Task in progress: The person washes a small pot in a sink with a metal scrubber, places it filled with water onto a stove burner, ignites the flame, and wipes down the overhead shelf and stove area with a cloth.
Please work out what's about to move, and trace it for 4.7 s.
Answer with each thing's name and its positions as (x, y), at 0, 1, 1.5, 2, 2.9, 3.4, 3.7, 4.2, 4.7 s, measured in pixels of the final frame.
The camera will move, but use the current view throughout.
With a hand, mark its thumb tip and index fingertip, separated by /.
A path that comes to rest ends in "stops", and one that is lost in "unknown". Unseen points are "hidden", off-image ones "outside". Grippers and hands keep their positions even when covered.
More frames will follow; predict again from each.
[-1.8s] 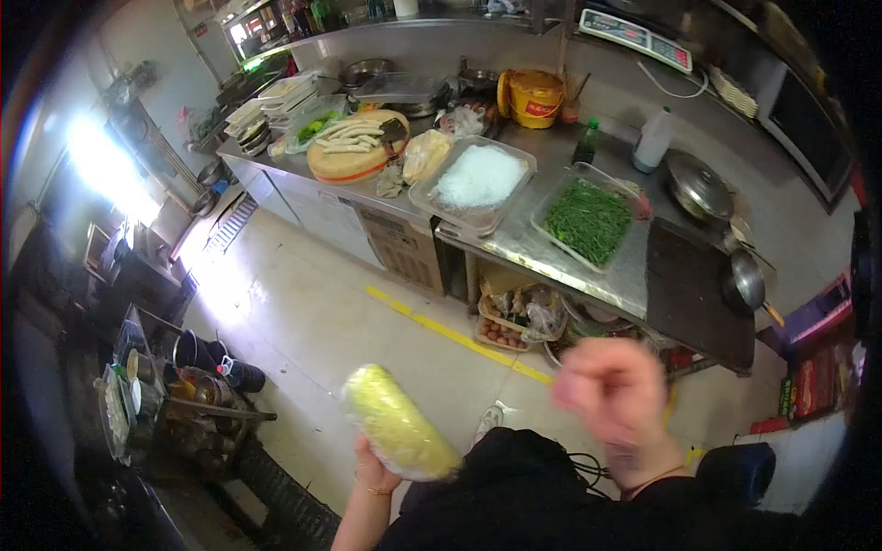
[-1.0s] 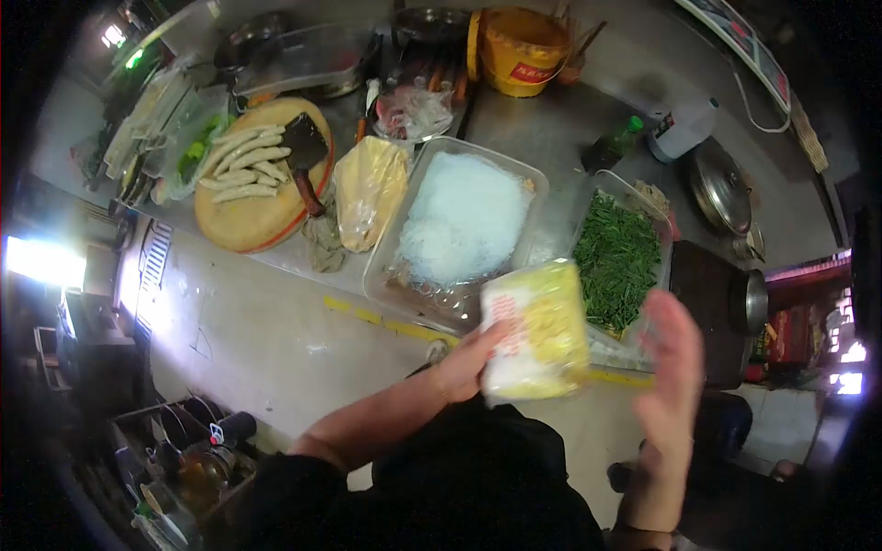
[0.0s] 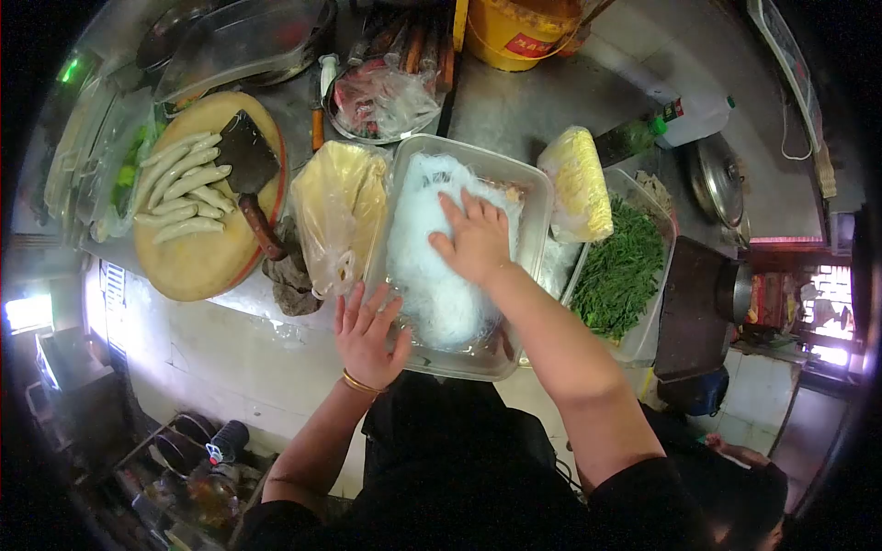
left hand: (402, 329)/(397, 302) (398, 328)/(402, 320) (396, 327)/(398, 323) (393, 327)/(397, 325) (390, 342)/(370, 317) (415, 462)/(387, 460) (426, 490)/(414, 487) (419, 535)/(418, 527) outside
right hand: (436, 237)/(446, 196) (503, 207)/(498, 200) (488, 234)/(498, 211) (531, 203)/(524, 195) (561, 325)/(573, 284) (601, 360)/(607, 334) (598, 352)/(601, 334) (438, 482)/(419, 470) (330, 483)/(325, 474)

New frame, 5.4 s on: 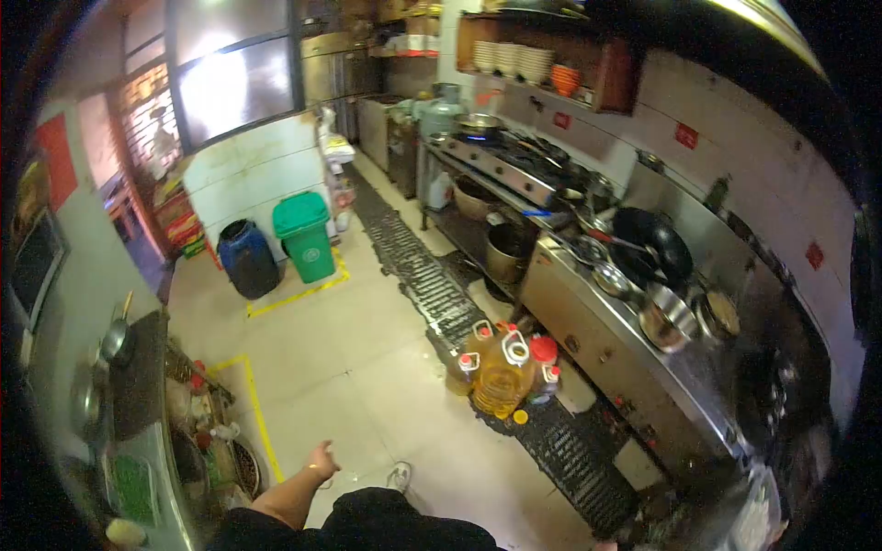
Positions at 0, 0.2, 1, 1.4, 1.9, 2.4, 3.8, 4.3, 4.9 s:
small steel pot with green handle: hidden hidden (574, 172) (574, 172) (574, 172) (574, 172) (524, 148) (507, 154) (441, 251)
left hand: (329, 460)/(327, 448) (293, 471)/(291, 466) (307, 319)/(306, 331) (340, 248)/(337, 257) (370, 188)/(366, 193) (414, 181)/(410, 185) (443, 159)/(443, 163) (451, 162)/(452, 167) (443, 221)/(440, 230)
right hand: (603, 527)/(602, 531) (553, 453)/(556, 453) (476, 348)/(482, 352) (441, 215)/(444, 217) (465, 163)/(470, 163) (542, 134)/(546, 139) (473, 134)/(483, 139) (443, 139)/(457, 143) (383, 205)/(389, 218)

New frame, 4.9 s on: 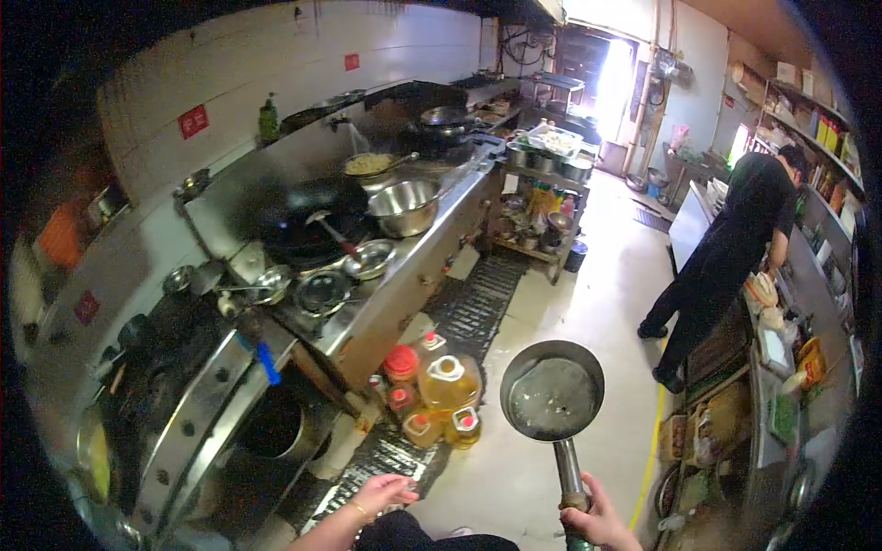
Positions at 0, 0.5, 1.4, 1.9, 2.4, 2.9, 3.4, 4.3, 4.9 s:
small steel pot with green handle: (553, 391) (656, 291) (666, 185) (680, 173) (662, 141) (646, 137) (657, 142) (716, 164) (720, 171)
left hand: (405, 481)/(414, 482) (528, 328)/(528, 330) (597, 180)/(606, 200) (626, 140)/(633, 144) (629, 142)/(633, 143) (657, 139)/(660, 142) (667, 135)/(668, 138) (708, 155)/(709, 160) (719, 169)/(719, 172)
right hand: (570, 508)/(564, 491) (662, 368)/(671, 353) (683, 205)/(680, 205) (684, 182)/(686, 186) (671, 151)/(670, 151) (656, 143)/(653, 144) (671, 163)/(671, 167) (713, 180)/(713, 182) (730, 167)/(730, 167)

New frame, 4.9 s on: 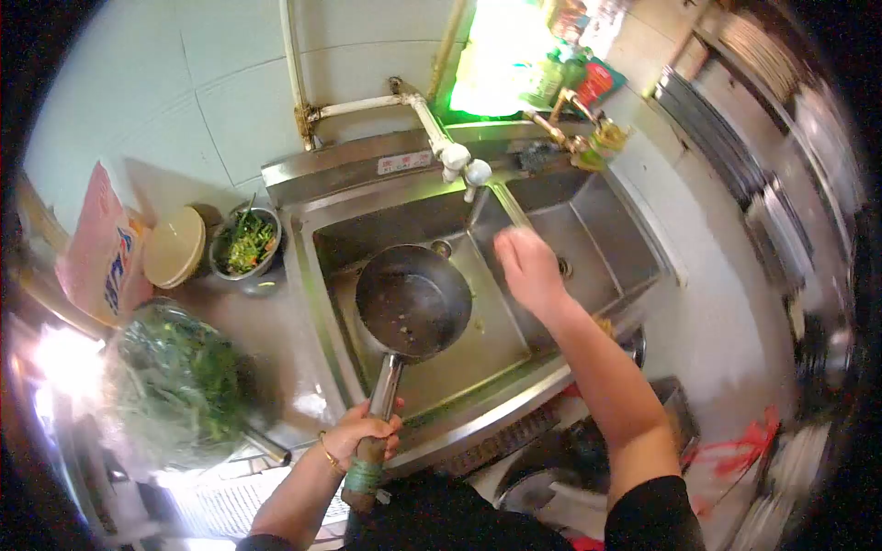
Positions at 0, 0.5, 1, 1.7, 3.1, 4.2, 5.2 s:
small steel pot with green handle: (413, 302) (477, 231) (548, 197) (603, 11) (487, 264) (448, 273) (449, 283)
steel wool scrubber: (533, 160) (533, 160) (533, 160) (533, 160) (533, 160) (529, 151) (452, 295)
pale blue faucet knob: (477, 172) (469, 170) (495, 162) hidden (472, 176) stops
left hand: (386, 432)/(398, 405) (482, 312)/(483, 305) (573, 266)/(567, 264) (596, 19)/(603, 36) (518, 324)/(526, 324) (461, 333)/(453, 331) (451, 345)/(441, 336)
right hand: (505, 246)/(506, 244) (469, 182)/(478, 176) (497, 158)/(491, 143) outside (477, 188)/(475, 166) (523, 158)/(542, 150) (457, 305)/(457, 306)

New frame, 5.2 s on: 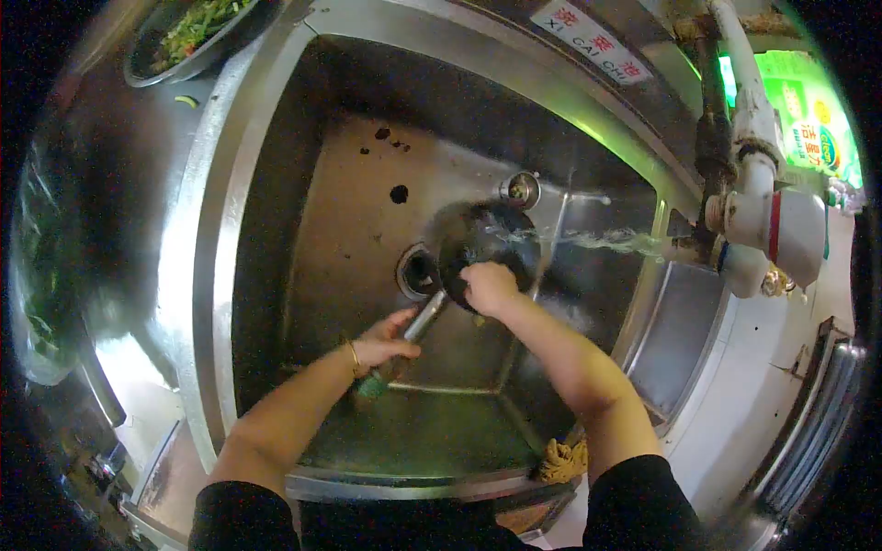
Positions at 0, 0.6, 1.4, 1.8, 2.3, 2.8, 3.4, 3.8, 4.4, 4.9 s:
small steel pot with green handle: (488, 255) (490, 267) (491, 265) (497, 258) (500, 278) (483, 285) (506, 280) (518, 251) (532, 265) (542, 269)
steel wool scrubber: (478, 259) (477, 227) (495, 234) (484, 287) (486, 317) (517, 266) (486, 327) (582, 288) (600, 236) (590, 252)
left hand: (419, 350)/(419, 310) (424, 367)/(418, 327) (429, 364)/(423, 329) (423, 364)/(423, 309) (418, 373)/(411, 335) (425, 393)/(419, 352) (430, 398)/(438, 340) (456, 344)/(446, 277) (481, 359)/(479, 303) (473, 372)/(484, 313)
right hand: (472, 284)/(473, 282) (460, 228)/(467, 225) (490, 256)/(488, 246) (468, 296)/(465, 292) (472, 319)/(466, 316) (520, 289)/(518, 282) (463, 330)/(478, 301) (584, 273)/(582, 270) (571, 249)/(584, 227) (532, 278)/(552, 245)

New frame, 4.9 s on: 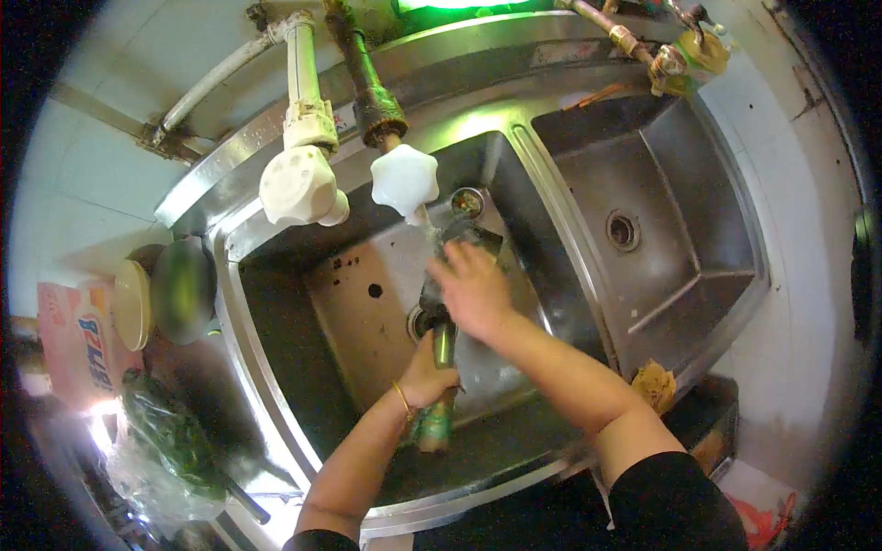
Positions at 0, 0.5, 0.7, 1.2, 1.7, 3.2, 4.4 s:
small steel pot with green handle: (459, 273) (453, 286) (446, 283) (418, 264) (469, 278) (456, 310) (449, 314)
steel wool scrubber: (455, 240) (497, 241) (502, 255) (499, 300) (440, 294) (458, 253) (397, 282)
left hand: (456, 378)/(445, 333) (440, 392)/(430, 346) (414, 377)/(441, 352) (443, 380)/(428, 327) (442, 396)/(436, 341) (431, 392)/(415, 377) (424, 393)/(411, 383)
right hand: (451, 286)/(438, 256) (491, 236)/(496, 241) (500, 244)/(501, 238) (488, 330)/(481, 294) (450, 313)/(435, 287) (458, 275)/(453, 254) (394, 296)/(396, 288)

